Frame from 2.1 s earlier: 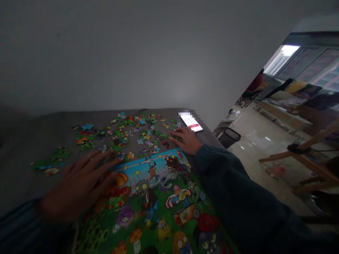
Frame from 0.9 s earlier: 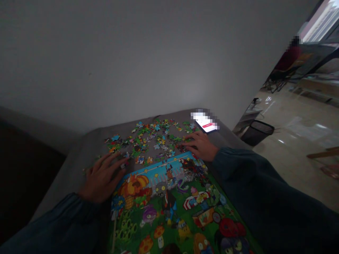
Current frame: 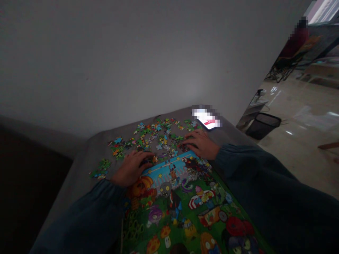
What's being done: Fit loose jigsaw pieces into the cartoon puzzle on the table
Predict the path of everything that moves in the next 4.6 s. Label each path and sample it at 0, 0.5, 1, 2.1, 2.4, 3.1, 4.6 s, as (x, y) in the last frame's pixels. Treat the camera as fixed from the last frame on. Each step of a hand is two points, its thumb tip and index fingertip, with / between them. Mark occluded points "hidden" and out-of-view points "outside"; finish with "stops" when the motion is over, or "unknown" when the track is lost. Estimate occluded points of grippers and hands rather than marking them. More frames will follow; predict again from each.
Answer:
yellow and green jigsaw piece: (154, 159) (152, 163) (174, 174) (174, 184) (175, 184) (177, 182) (191, 229)
left hand: (151, 163)/(154, 156) (155, 166)/(153, 167) (176, 188)/(175, 174) (179, 188)/(180, 198) (180, 193)/(178, 201) (180, 192)/(180, 198) (177, 189)/(180, 190)
right hand: (188, 146)/(182, 144) (185, 161)/(177, 148) (180, 174)/(174, 172) (173, 185)/(178, 177) (176, 191)/(176, 184) (181, 190)/(174, 183) (212, 245)/(190, 228)

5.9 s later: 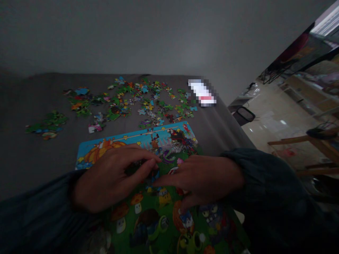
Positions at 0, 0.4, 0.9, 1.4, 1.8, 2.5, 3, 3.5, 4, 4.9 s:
green patterned jigsaw section: (56, 119) (56, 119) (56, 119) (56, 119) (56, 119) (56, 119) (55, 122) (73, 116) (78, 116) (147, 155)
left hand: (156, 164)/(161, 164) (155, 163)/(160, 164) (120, 135)/(124, 132) (91, 135)/(90, 116) (78, 126)/(83, 114) (52, 122)/(52, 113) (58, 127)/(52, 119) (78, 117)/(84, 112) (82, 121)/(85, 113) (150, 159)/(154, 156)
right hand: (180, 216)/(153, 188) (180, 218)/(153, 188) (174, 124)/(171, 122) (160, 109)/(158, 104) (143, 111)/(143, 109) (182, 113)/(179, 112) (177, 117)/(171, 116) (176, 119)/(170, 118) (176, 119)/(170, 119) (149, 166)/(145, 156)

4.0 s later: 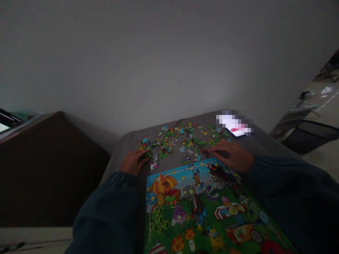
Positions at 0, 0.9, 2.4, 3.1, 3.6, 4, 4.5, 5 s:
green patterned jigsaw section: (146, 155) (196, 187) (194, 184) (194, 186) (200, 188) (200, 190) (197, 190) (197, 187)
green jigsaw pieces: (135, 166) (135, 166) (135, 166) (135, 166) hidden hidden hidden (146, 152)
left hand: (148, 158)/(148, 152) (199, 191)/(201, 189) (195, 186)/(192, 200) (195, 189)/(199, 196) (141, 149)/(144, 149) (148, 151)/(149, 147) (147, 150)/(147, 150) (150, 153)/(148, 150)
right hand: (213, 153)/(208, 153) (199, 197)/(194, 187) (199, 200)/(199, 194) (200, 191)/(205, 194) (202, 188)/(208, 194) (203, 193)/(210, 199) (201, 190)/(206, 195) (202, 188)/(206, 192)

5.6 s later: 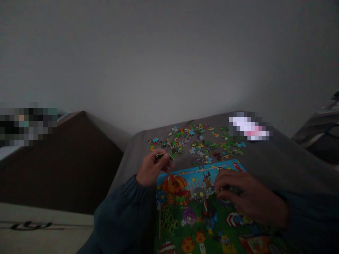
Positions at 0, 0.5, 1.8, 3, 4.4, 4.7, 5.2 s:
green patterned jigsaw section: (213, 194) (211, 190) (209, 183) (207, 187) (207, 192) (208, 187) (208, 190)
green jigsaw pieces: (165, 156) (186, 175) (192, 181) (194, 183) (199, 183) stops
left hand: (171, 154)/(166, 158) (194, 177)/(192, 172) (204, 183)/(204, 174) (202, 177)/(205, 183) (201, 178)/(190, 197) (199, 178)/(189, 196) (204, 185)/(196, 199)
right hand: (216, 192)/(219, 197) (217, 190)/(218, 196) (213, 183)/(215, 188) (209, 194)/(218, 199) (213, 199)/(220, 205) (212, 193)/(220, 199) (212, 199)/(217, 204)

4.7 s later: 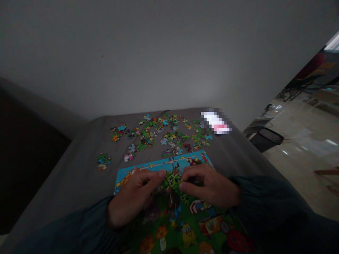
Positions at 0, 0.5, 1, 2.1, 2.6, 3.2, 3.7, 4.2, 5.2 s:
green jigsaw pieces: (165, 178) (167, 176) (162, 171) (165, 178) (166, 180) (167, 181) (166, 185) (166, 184) (167, 171)
left hand: (166, 172)/(153, 194) (171, 179)/(161, 196) (169, 173)/(162, 188) (171, 180)/(164, 197) (173, 183)/(164, 198) (174, 184)/(164, 200) (173, 186)/(169, 201) (172, 189)/(172, 194) (170, 175)/(168, 180)
right hand: (179, 187)/(186, 192) (178, 193)/(182, 198) (177, 190)/(181, 191) (179, 178)/(182, 175) (180, 188)/(184, 176) (180, 192)/(178, 176) (180, 189)/(178, 178) (181, 187)/(178, 177) (181, 192)/(176, 181)

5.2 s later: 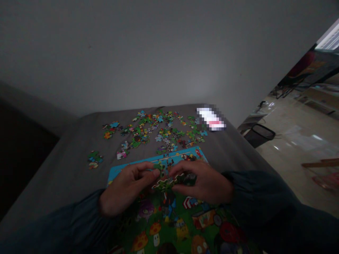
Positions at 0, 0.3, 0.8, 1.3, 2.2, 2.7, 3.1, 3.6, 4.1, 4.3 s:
green patterned jigsaw section: (168, 184) (167, 188) (166, 191) (166, 185) (174, 186) (174, 183) (175, 182) (171, 178) (172, 173) (170, 177)
green jigsaw pieces: (160, 169) (156, 171) (160, 175) (157, 175) (166, 178) (165, 181) (165, 182) (162, 179) (163, 174) (161, 177)
left hand: (163, 172)/(161, 177) (161, 173)/(163, 174) (159, 169)/(164, 176) (159, 170)/(155, 186) (171, 179)/(168, 192) (172, 187)/(175, 178) (172, 187)/(173, 181) (169, 183)/(166, 172) (168, 180)/(164, 170) (168, 181)/(164, 166)
right hand: (175, 189)/(169, 178) (174, 193)/(169, 182) (175, 197)/(168, 183) (175, 191)/(170, 180) (175, 195)/(176, 181) (175, 195)/(173, 184) (174, 194)/(174, 186) (171, 186)/(170, 185) (172, 180)/(171, 179) (172, 183)/(170, 182)

